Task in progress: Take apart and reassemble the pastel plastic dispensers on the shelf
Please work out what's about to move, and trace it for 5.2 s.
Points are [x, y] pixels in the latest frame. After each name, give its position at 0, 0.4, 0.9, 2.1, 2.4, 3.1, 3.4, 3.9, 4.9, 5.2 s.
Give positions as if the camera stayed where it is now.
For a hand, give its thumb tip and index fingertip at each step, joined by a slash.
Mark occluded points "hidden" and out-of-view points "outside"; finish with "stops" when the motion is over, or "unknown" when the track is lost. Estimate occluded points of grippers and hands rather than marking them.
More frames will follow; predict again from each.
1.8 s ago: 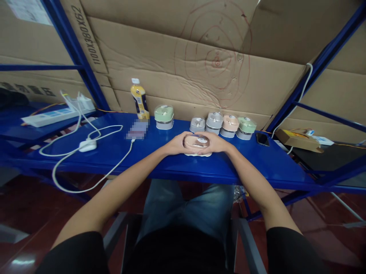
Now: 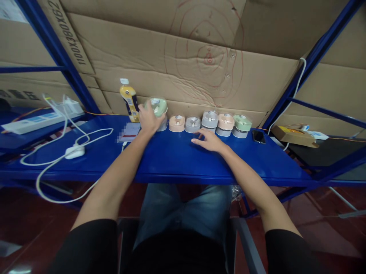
green plastic dispenser: [158, 108] [193, 144] [195, 145] [194, 144] [193, 146] [195, 116] stops
clear plastic dispenser lid: hidden [194, 141] [215, 125] [195, 141] [199, 137] hidden hidden hidden hidden hidden
left hand: [166, 116]/[153, 102] [191, 155]/[194, 133] [192, 153]/[196, 147] [196, 156]/[194, 131] [193, 154]/[193, 134] [200, 116]/[189, 110] [201, 114]/[191, 112] [196, 113]/[192, 113] [202, 121]/[194, 110] [202, 119]/[194, 112]
right hand: [191, 140]/[192, 133] [191, 154]/[188, 130] [206, 129]/[208, 121] [191, 155]/[185, 136] [194, 142]/[191, 133] [219, 114]/[211, 122] [217, 115]/[210, 123] stops

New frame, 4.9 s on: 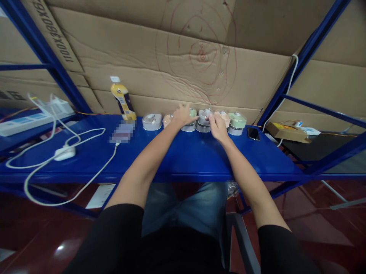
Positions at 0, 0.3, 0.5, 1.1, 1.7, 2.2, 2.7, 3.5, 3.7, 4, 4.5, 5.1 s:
gray plastic dispenser: [152, 122] [152, 122] [152, 122] [152, 122] [152, 122] [152, 122] [152, 122] [152, 122] [153, 121] [154, 120] [187, 136] [190, 143]
clear plastic dispenser lid: hidden hidden hidden hidden hidden hidden hidden hidden hidden hidden [188, 133] [202, 130]
left hand: [197, 119]/[189, 108] [197, 117]/[189, 110] [197, 115]/[188, 109] [196, 117]/[189, 110] [195, 117]/[189, 108] [196, 117]/[188, 109] [196, 120]/[189, 110] [189, 115]/[181, 106] [166, 115]/[157, 109] [162, 125]/[150, 117] [182, 146]/[189, 128] [189, 152]/[192, 130]
right hand: [209, 113]/[202, 120] [209, 113]/[202, 119] [209, 113]/[203, 120] [209, 113]/[202, 121] [208, 113]/[203, 121] [207, 113]/[203, 122] [207, 114]/[203, 123] [208, 113]/[204, 121] [209, 112]/[205, 121] [209, 113]/[205, 122] [187, 146]/[187, 124] [197, 140]/[197, 127]

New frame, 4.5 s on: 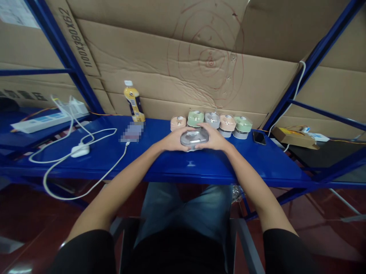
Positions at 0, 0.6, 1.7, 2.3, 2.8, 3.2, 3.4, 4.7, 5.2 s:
peach plastic dispenser: [178, 123] [178, 123] [178, 123] [178, 123] [178, 123] [181, 129] [180, 129] hidden [157, 127]
green plastic dispenser: [196, 118] [196, 118] [196, 118] [196, 118] [196, 118] [196, 119] [195, 119] [175, 117] [175, 117]
gray plastic dispenser: [194, 139] [196, 145] [196, 141] [190, 135] [179, 116] [180, 118] [180, 118] [160, 115] [157, 116]
gray plastic dispenser: [197, 131] [197, 131] [197, 131] [197, 131] [197, 131] [194, 130] [194, 130] [174, 129] [174, 129]
gray plastic dispenser: [212, 119] [212, 119] [212, 119] [212, 119] [212, 119] [212, 120] [211, 120] [192, 118] [192, 118]
gray plastic dispenser: [210, 132] [210, 132] [210, 132] [210, 132] [210, 132] [209, 132] [209, 132] [191, 130] [191, 130]
peach plastic dispenser: [228, 123] [228, 123] [228, 123] [228, 123] [228, 123] [227, 123] [227, 123] [208, 120] [208, 120]
gray plastic dispenser: [225, 133] [225, 133] [225, 133] [225, 133] [225, 133] [224, 133] [224, 133] [205, 132] [205, 132]
green plastic dispenser: [244, 124] [244, 124] [244, 124] [244, 124] [248, 125] [242, 124] [240, 124] [234, 113] [193, 139]
gray plastic dispenser: [241, 135] [241, 135] [241, 135] [241, 135] [240, 135] [239, 134] [239, 134] [222, 129] [222, 129]
clear plastic dispenser lid: [194, 135] [209, 133] [198, 138] [193, 132] hidden hidden hidden hidden hidden
left hand: [189, 148]/[195, 130] [195, 154]/[198, 133] [196, 151]/[195, 127] [190, 142]/[187, 125] [185, 118]/[173, 112] [175, 110]/[175, 114] [171, 111]/[175, 116] [167, 108]/[161, 104] [190, 148]/[192, 130]
right hand: [194, 148]/[194, 126] [203, 142]/[203, 130] [196, 151]/[193, 132] [200, 137]/[200, 124] [239, 112]/[236, 114] [251, 118]/[252, 119] [248, 120]/[245, 120] [230, 118]/[240, 111] [201, 150]/[193, 131]

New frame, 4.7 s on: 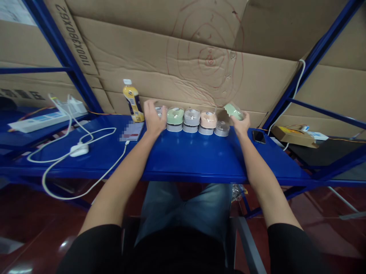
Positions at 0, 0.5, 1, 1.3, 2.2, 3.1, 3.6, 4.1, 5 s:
green plastic dispenser: [234, 112] [193, 138] [195, 144] [195, 142] [176, 130] [192, 143] [196, 145] [240, 139] [235, 130]
gray plastic dispenser: [222, 129] [222, 129] [222, 129] [222, 129] [222, 129] [222, 129] [222, 129] [222, 129] [222, 137]
clear plastic dispenser lid: hidden [193, 135] [204, 133] [216, 125] [212, 135] [194, 140] [199, 143] hidden hidden
left hand: [167, 106]/[160, 103] [190, 147]/[191, 129] [195, 155]/[196, 134] [193, 147]/[195, 143] [176, 136]/[174, 130] [193, 155]/[193, 130] [192, 155]/[192, 131] [192, 149]/[192, 135] [191, 150]/[192, 139]
right hand: [230, 117]/[240, 110] [201, 149]/[193, 130] [200, 144]/[199, 127] [209, 132]/[211, 121] [210, 145]/[207, 132] [192, 152]/[189, 135] [195, 152]/[195, 135] [237, 142]/[247, 136] [218, 135]/[227, 132]

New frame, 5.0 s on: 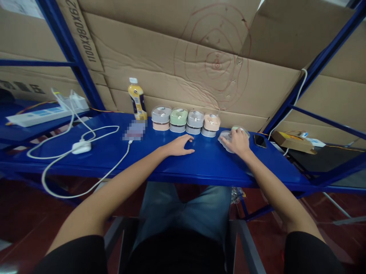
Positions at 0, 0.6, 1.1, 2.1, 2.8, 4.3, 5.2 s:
peach plastic dispenser: [212, 122] [212, 122] [212, 122] [212, 122] [212, 122] [211, 122] [200, 135]
gray plastic dispenser: [226, 140] [196, 145] [195, 141] [199, 144] [215, 147] hidden hidden
clear plastic dispenser lid: hidden [197, 135] [214, 138] [200, 141] [215, 144] hidden hidden
left hand: [194, 151]/[195, 141] [195, 155]/[196, 131] [192, 144]/[192, 143] [198, 156]/[197, 128] [194, 150]/[194, 135] [195, 149]/[195, 140] [191, 133]/[190, 126]
right hand: [221, 138]/[229, 135] [192, 141]/[196, 128] [207, 144]/[212, 137] [196, 151]/[192, 135] [213, 154]/[217, 139] [210, 130]/[218, 119] unknown

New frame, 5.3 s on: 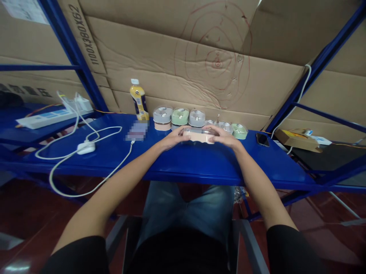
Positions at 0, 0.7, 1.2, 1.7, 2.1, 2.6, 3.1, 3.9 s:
peach plastic dispenser: [199, 136] [198, 145] [188, 136] [199, 141] [198, 142] [196, 142] [243, 116] [241, 125]
clear plastic dispenser lid: [199, 132] [214, 128] [216, 131] [202, 138] [199, 140] [196, 140] hidden hidden
left hand: [191, 138]/[192, 128] [196, 155]/[199, 138] [187, 140]/[186, 139] [198, 152]/[196, 129] [197, 155]/[197, 131] [193, 155]/[193, 133] [192, 140]/[189, 125] [193, 143]/[190, 131]
right hand: [209, 140]/[202, 130] [205, 136]/[205, 127] [210, 137]/[210, 128] [199, 148]/[196, 131] [195, 150]/[192, 134] [199, 156]/[194, 133] [235, 121]/[250, 115] [207, 135]/[209, 123]

